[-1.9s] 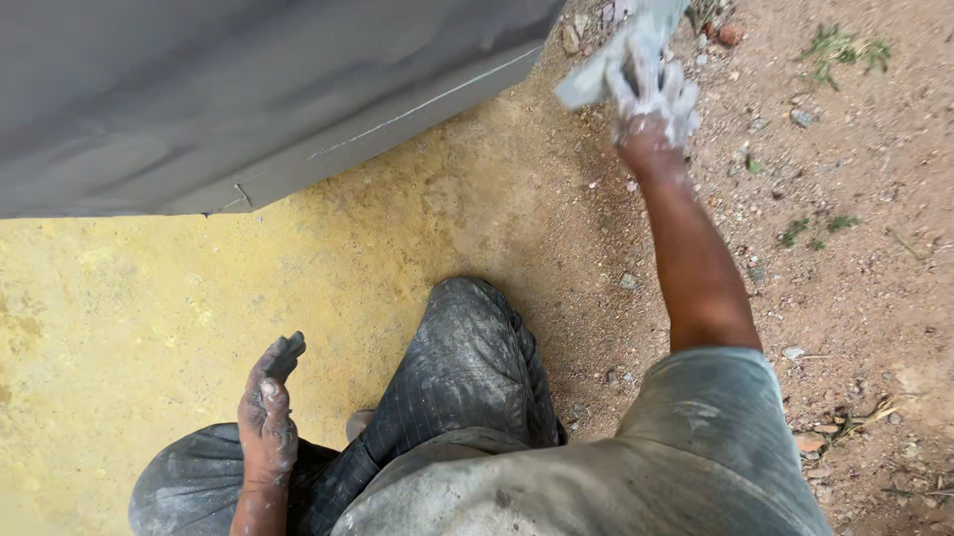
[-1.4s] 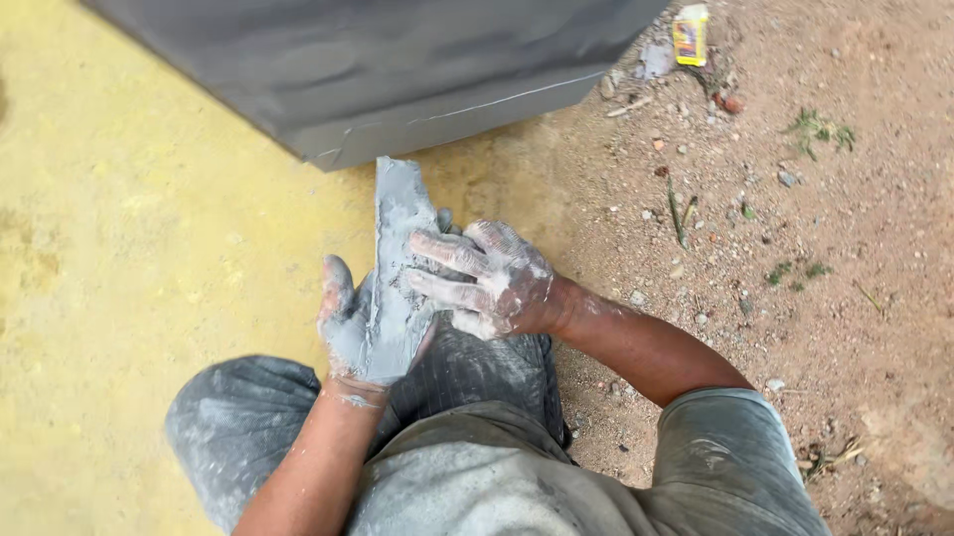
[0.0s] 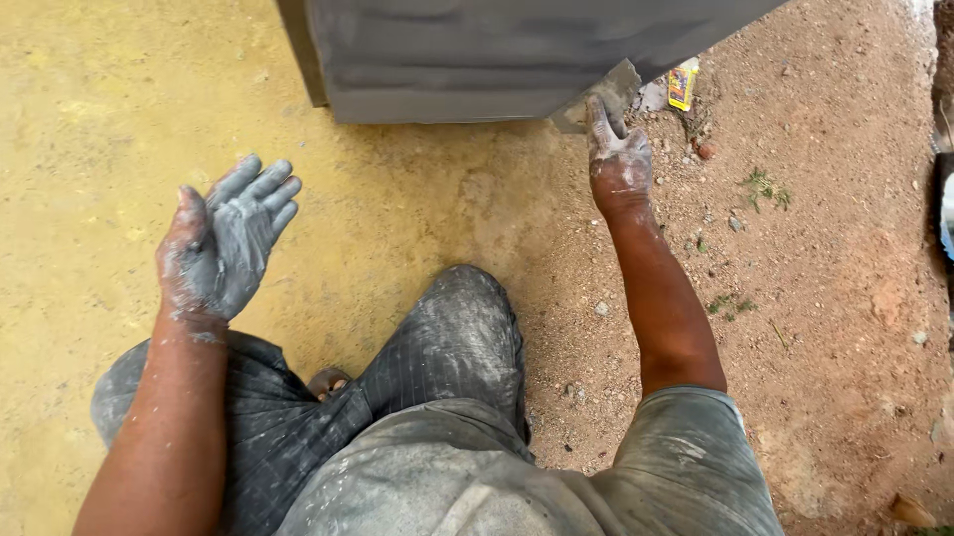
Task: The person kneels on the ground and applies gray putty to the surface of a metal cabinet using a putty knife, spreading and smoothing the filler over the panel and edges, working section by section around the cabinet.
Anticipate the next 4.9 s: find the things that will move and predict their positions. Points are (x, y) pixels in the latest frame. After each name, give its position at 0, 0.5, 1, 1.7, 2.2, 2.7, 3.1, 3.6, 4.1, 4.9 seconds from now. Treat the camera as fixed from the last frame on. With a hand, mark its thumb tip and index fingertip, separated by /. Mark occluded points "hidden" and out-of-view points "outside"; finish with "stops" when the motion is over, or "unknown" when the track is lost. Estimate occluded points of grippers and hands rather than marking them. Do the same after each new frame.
wide metal putty knife: (601, 101) (657, 137) (444, 303) (440, 222) (368, 302) (554, 118) (556, 119) (315, 136) (348, 273) (330, 252)
left hand: (174, 191)/(257, 163) (294, 199)/(345, 154) (406, 161)/(443, 126) (305, 234)/(425, 207) (371, 129)/(436, 112) (426, 183)/(442, 178) (314, 216)/(344, 210) (114, 337)/(199, 270) (183, 291)/(283, 231) (125, 201)/(308, 111)
right hand: (603, 136)/(592, 97) (644, 182)/(667, 133) (486, 336)/(439, 281) (475, 283)/(447, 259) (413, 326)/(397, 304) (524, 134)/(554, 123) (516, 134)/(539, 118) (281, 166)/(306, 128) (363, 301)/(332, 262) (414, 294)/(344, 235)

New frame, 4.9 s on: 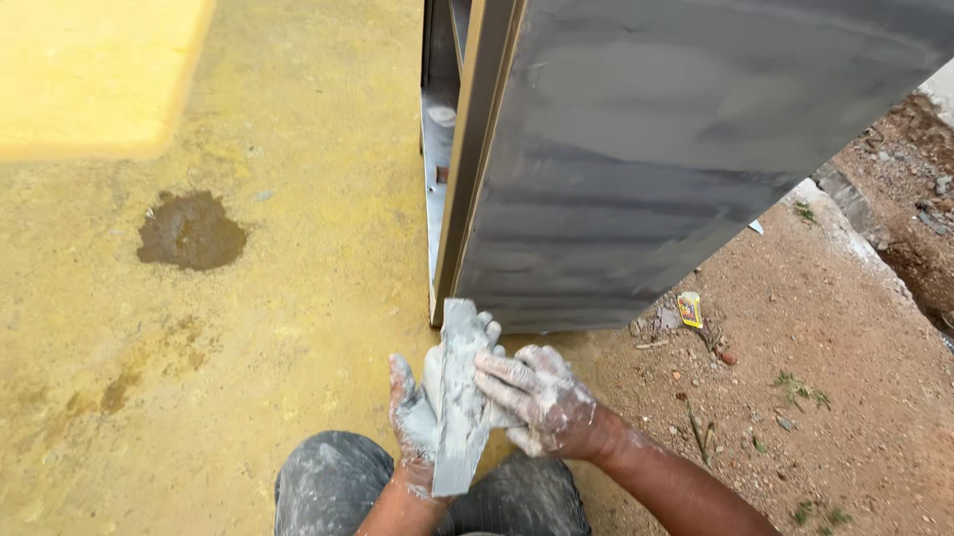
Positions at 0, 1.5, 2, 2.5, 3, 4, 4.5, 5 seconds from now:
wide metal putty knife: (467, 395) (501, 370) (617, 377) (774, 323) (615, 448) (519, 269) (559, 244) (529, 300)
left hand: (388, 354)/(466, 317) (319, 411)/(347, 398) (397, 393)/(414, 400) (438, 353)/(478, 349) (372, 312)/(492, 285) (413, 385)/(462, 388) (419, 386)/(464, 395) (409, 382)/(457, 389)
right hand: (513, 430)/(479, 379) (477, 365)/(476, 356) (612, 394)/(618, 386) (750, 350)/(750, 322) (611, 470)/(600, 449) (557, 304)/(530, 283) (532, 299)/(546, 263) (505, 334)/(517, 298)

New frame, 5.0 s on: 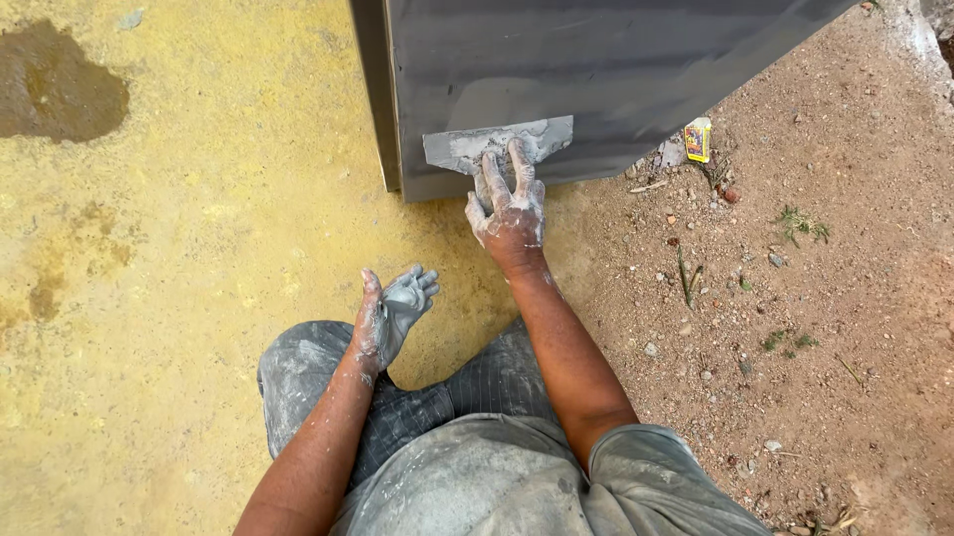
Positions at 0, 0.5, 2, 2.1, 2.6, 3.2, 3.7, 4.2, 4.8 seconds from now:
wide metal putty knife: (499, 150) (617, 168) (704, 89) (714, 66) (680, 101) (713, 103) (628, 186) (791, 75) (679, 115)
left hand: (362, 266)/(423, 262) (413, 254)/(463, 262) (469, 262)/(496, 280) (469, 263)/(494, 281) (451, 279)/(476, 295) (441, 279)/(473, 296) (422, 263)/(453, 274) (434, 260)/(463, 270) (434, 271)/(466, 281)
right hand: (472, 197)/(484, 150) (623, 201)/(600, 171) (726, 124)/(695, 109) (755, 92)/(721, 80) (715, 132)/(687, 118) (672, 154)/(700, 109) (616, 225)/(622, 186) (779, 101)/(765, 78) (645, 170)/(667, 123)

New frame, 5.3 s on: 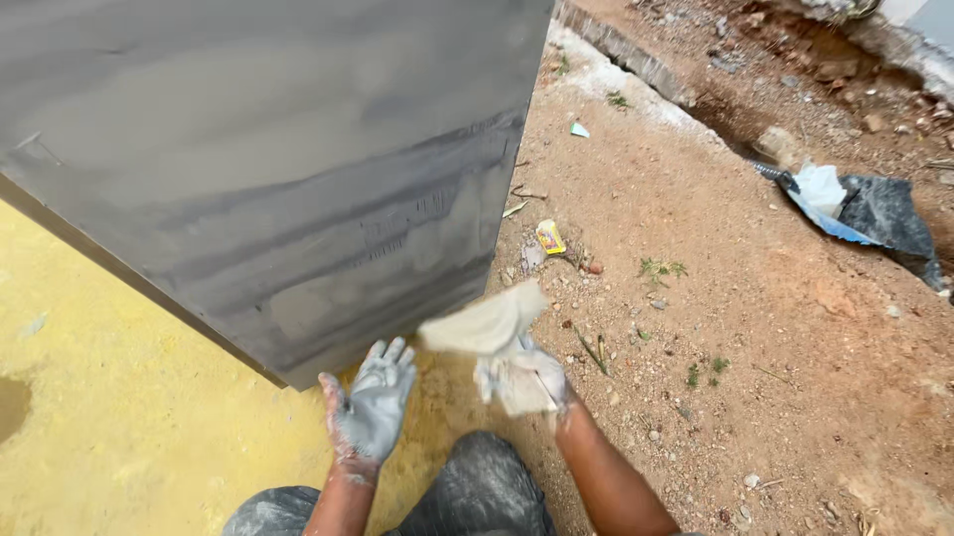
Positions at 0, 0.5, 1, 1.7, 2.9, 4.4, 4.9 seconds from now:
wide metal putty knife: (496, 333) (540, 184) (591, 16) (523, 183) (425, 119) (241, 162) (323, 259)
left hand: (322, 372)/(388, 342) (210, 378)/(310, 323) (331, 372)/(410, 359) (294, 395)/(376, 362) (247, 360)/(348, 319) (207, 399)/(302, 354) (182, 492)/(280, 433)
right hand: (499, 359)/(487, 323) (555, 218)/(537, 188) (598, 76)/(583, 31) (523, 229)/(516, 182) (423, 195)/(429, 130) (244, 246)/(237, 172) (355, 315)/(326, 262)

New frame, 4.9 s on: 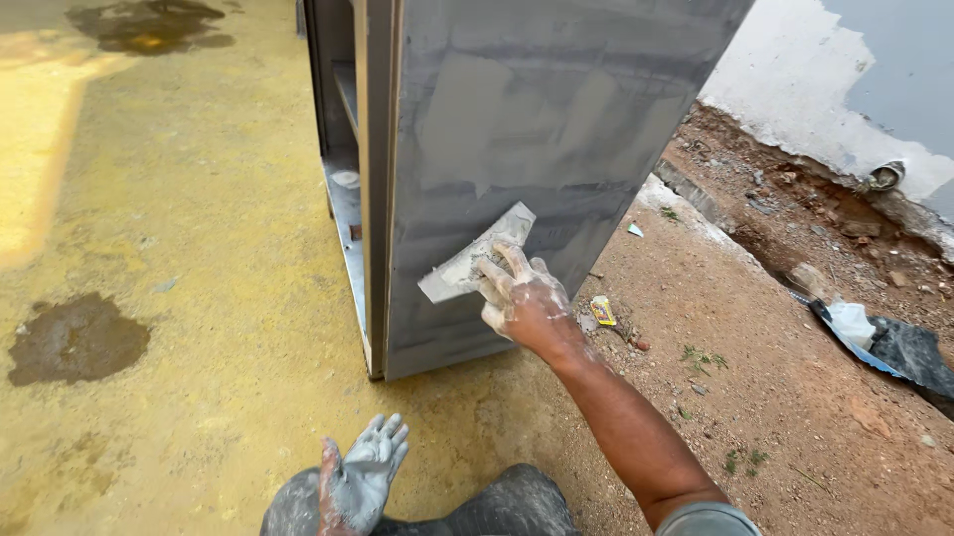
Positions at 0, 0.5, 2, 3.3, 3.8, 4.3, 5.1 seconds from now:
wide metal putty knife: (480, 258) (517, 161) (468, 252) (482, 238) (476, 289) (514, 365) (704, 222)
left hand: (314, 424)/(384, 404) (305, 430)/(369, 412) (277, 426)/(346, 390) outside/(551, 533) outside outside (399, 201)/(511, 239)
right hand: (490, 306)/(482, 260) (548, 215)/(514, 178) (458, 303)/(455, 262) (473, 290)/(480, 252) (469, 328)/(474, 289) (544, 374)/(505, 377) (776, 282)/(682, 241)

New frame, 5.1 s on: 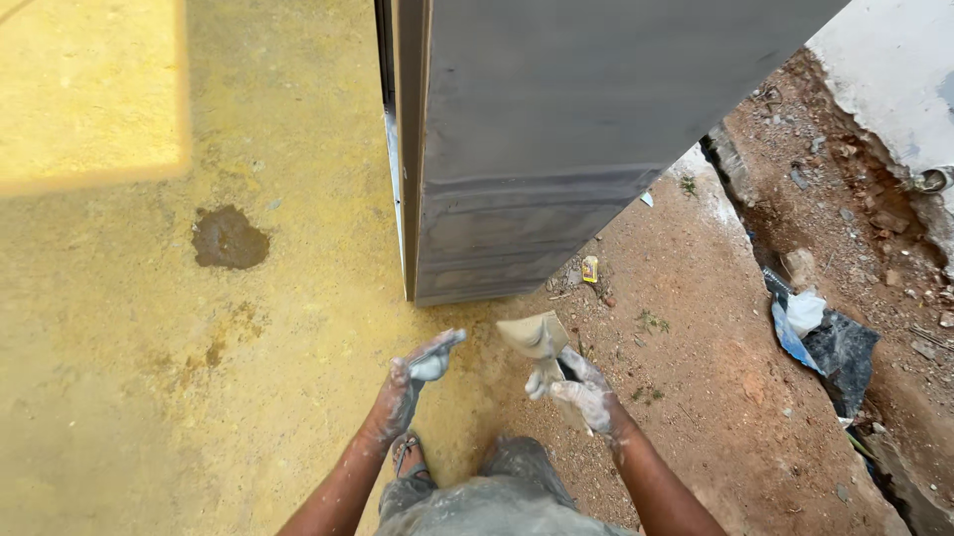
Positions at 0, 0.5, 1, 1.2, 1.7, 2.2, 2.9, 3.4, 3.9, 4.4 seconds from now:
wide metal putty knife: (543, 342) (520, 344) (514, 92) outside (478, 193) (437, 249) outside (523, 49) (488, 175) (473, 210)
left hand: (399, 364)/(455, 335) (504, 267)/(528, 243) (371, 296)/(410, 307) (381, 306)/(420, 325) (297, 340)/(338, 357) (356, 242)/(438, 249) (282, 167)/(389, 151) (290, 242)/(353, 248) (260, 262)/(326, 264) (280, 260)/(341, 255)
right hand: (549, 383)/(534, 345) (555, 356)/(508, 339) (494, 165)/(509, 111) (490, 42)/outside (439, 213)/(461, 192) (459, 301)/(445, 258) (521, 85)/(542, 1) (486, 128)/(505, 52) (467, 223)/(473, 176) (453, 255)/(460, 219)

